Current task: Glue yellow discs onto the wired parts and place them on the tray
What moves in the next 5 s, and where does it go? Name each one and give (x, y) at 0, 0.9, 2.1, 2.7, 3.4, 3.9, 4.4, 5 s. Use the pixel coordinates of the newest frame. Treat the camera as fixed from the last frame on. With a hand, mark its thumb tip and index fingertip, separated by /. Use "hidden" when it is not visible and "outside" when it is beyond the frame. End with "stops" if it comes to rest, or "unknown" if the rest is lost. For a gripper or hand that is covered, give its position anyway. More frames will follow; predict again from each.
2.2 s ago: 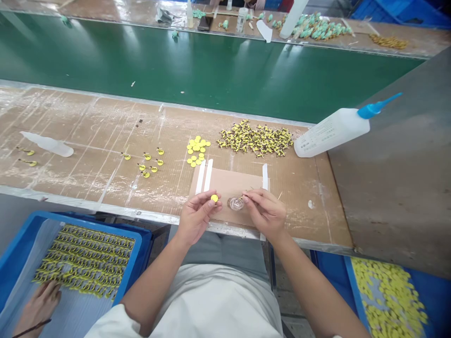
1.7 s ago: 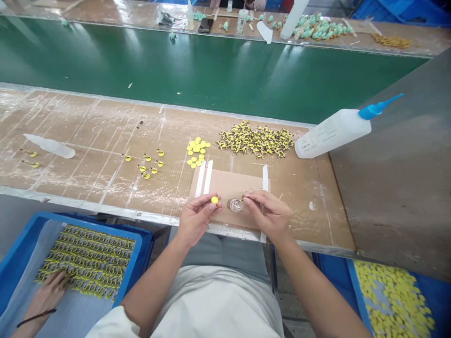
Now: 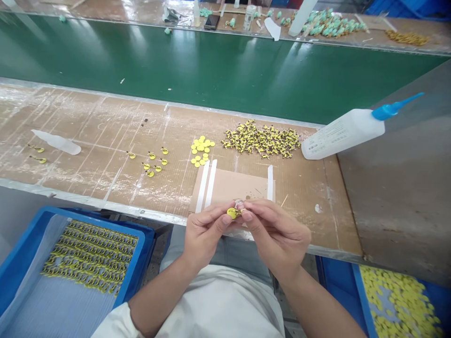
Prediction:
yellow disc: (231, 213) (231, 213) (232, 215) (232, 216) (230, 215) (230, 215) (230, 215) (232, 225)
left hand: (230, 218)/(233, 205) (230, 218)/(232, 205) (232, 221)/(233, 206) (232, 222)/(232, 206) (231, 216)/(234, 208) (231, 214)/(234, 207) (231, 216)/(233, 207) (230, 224)/(235, 215)
right hand: (244, 214)/(246, 209) (244, 217)/(243, 212) (241, 219)/(241, 216) (241, 221)/(240, 216) (239, 214)/(236, 209) (238, 212)/(232, 208) (238, 212)/(232, 208) (238, 217)/(235, 212)

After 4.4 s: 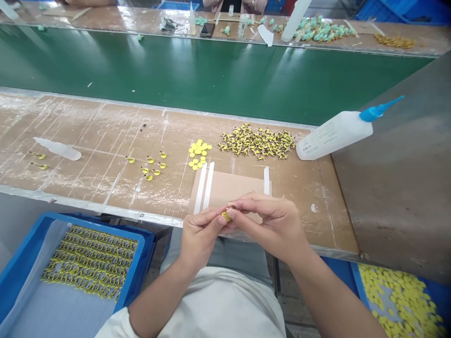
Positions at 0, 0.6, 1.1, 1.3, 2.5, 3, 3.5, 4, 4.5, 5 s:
yellow disc: (225, 216) (228, 226) (231, 235) (231, 236) (171, 173) (161, 169) (166, 170) stops
black and yellow wired part: (227, 212) (230, 220) (231, 229) (230, 231) (170, 169) (161, 166) (165, 168) stops
yellow disc: hidden hidden hidden hidden hidden hidden hidden hidden (196, 150) (237, 206)
black and yellow wired part: hidden hidden hidden hidden hidden hidden hidden (225, 146) (257, 154) (250, 206)
left hand: (227, 216)/(229, 208) (226, 225)/(230, 216) (220, 231)/(224, 231) (221, 231)/(224, 233) (113, 248)/(115, 229) unknown
right hand: (233, 213)/(228, 209) (233, 218)/(231, 213) (232, 225)/(230, 218) (232, 227)/(229, 220) (172, 172)/(171, 172) (165, 171)/(166, 172) (219, 150)/(220, 146) (227, 146)/(227, 149) (263, 146)/(256, 152) (258, 207)/(251, 202)

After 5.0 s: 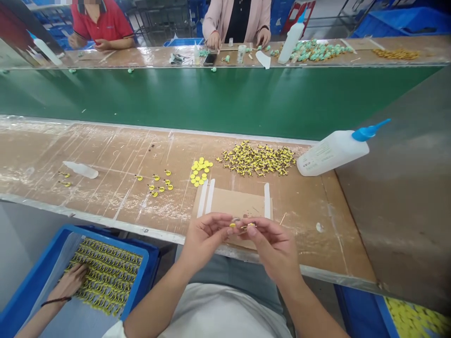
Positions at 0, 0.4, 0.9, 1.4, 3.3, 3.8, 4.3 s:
yellow disc: (233, 225) (232, 236) (219, 249) (230, 253) hidden hidden (226, 263)
black and yellow wired part: (244, 226) (246, 230) (262, 242) (243, 256) hidden hidden (245, 272)
left hand: (234, 230)/(234, 220) (236, 248)/(237, 228) (219, 254)/(220, 245) (233, 259)/(233, 249) unknown
right hand: (250, 228)/(245, 223) (252, 228)/(247, 224) (267, 245)/(264, 239) (244, 257)/(240, 252) unknown

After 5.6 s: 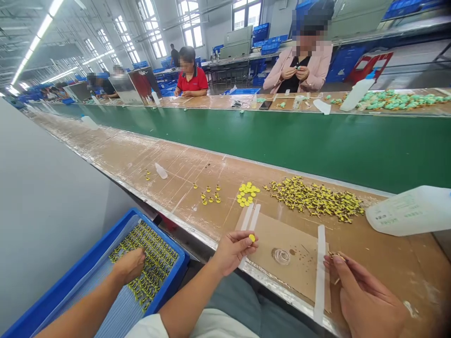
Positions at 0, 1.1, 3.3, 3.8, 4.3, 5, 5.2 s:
yellow disc: (252, 238) (252, 237) hidden hidden (232, 248) (254, 216) (255, 216)
black and yellow wired part: (332, 255) (332, 257) (330, 254) (332, 251) (330, 250) (321, 255) (322, 254)
right hand: (335, 257)/(337, 254) (335, 257)/(338, 254) (335, 255)/(329, 250) (335, 255)/(329, 250) (336, 256)/(329, 251) (326, 258)/(326, 254) (326, 257)/(326, 254)

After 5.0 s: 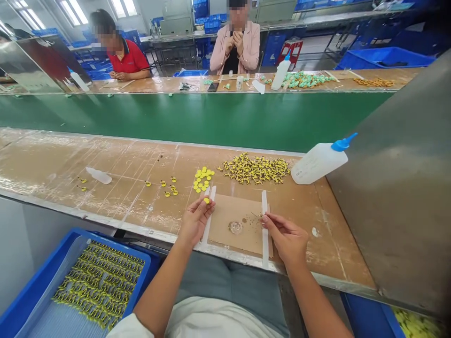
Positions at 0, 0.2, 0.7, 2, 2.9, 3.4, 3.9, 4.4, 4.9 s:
black and yellow wired part: (262, 217) (263, 216) (251, 214) (238, 220) (238, 220) (239, 219) (241, 219) stops
right hand: (264, 218)/(266, 214) (265, 217)/(266, 214) (254, 216)/(254, 213) (243, 221)/(240, 218) (243, 221)/(239, 219) (244, 223)/(239, 217) (245, 221)/(242, 217) (248, 220)/(248, 217) (248, 218)/(251, 216)

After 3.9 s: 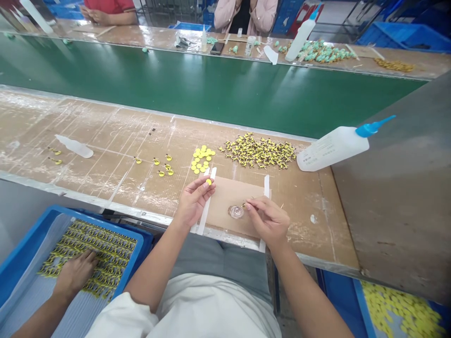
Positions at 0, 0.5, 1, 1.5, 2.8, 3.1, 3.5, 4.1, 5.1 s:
yellow disc: (209, 182) (210, 185) (210, 188) (232, 215) (231, 216) (232, 216) (232, 216) (232, 218) (186, 210)
black and yellow wired part: (244, 205) (246, 204) (246, 203) (242, 213) (237, 216) (237, 216) (237, 217) (235, 217) (187, 206)
left hand: (208, 185)/(207, 177) (210, 189)/(209, 181) (208, 190)/(210, 183) (229, 216)/(234, 208) (230, 218)/(235, 210) (231, 219)/(235, 210) (232, 220)/(235, 211) (231, 224)/(232, 212) (186, 210)/(188, 204)
right hand: (248, 207)/(246, 203) (250, 205)/(251, 202) (251, 204)/(253, 201) (248, 216)/(251, 211) (243, 221)/(246, 215) (243, 221)/(245, 215) (243, 222)/(245, 217) (241, 222)/(240, 218) (191, 208)/(190, 206)

